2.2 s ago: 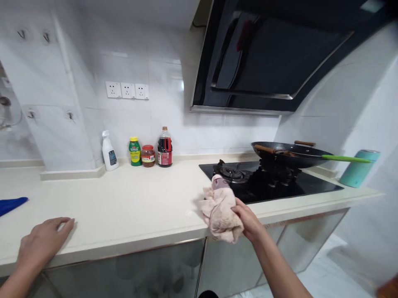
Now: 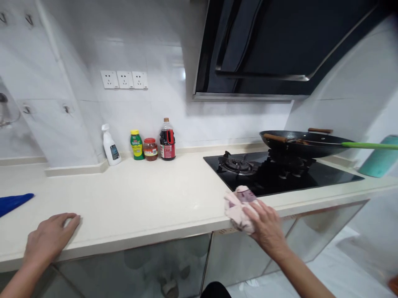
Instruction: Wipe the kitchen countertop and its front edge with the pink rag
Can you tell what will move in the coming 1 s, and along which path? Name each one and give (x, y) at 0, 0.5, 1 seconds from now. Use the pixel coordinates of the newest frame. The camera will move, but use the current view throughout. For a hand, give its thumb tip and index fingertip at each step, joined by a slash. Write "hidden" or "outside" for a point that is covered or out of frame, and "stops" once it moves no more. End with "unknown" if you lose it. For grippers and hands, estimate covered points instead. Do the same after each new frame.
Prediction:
pink rag: (241, 209) (169, 221) (129, 222)
left hand: (78, 217)/(75, 218) (77, 217)/(76, 219) (123, 245)/(122, 215)
right hand: (249, 225)/(241, 211) (172, 244)/(165, 225) (120, 278)/(116, 232)

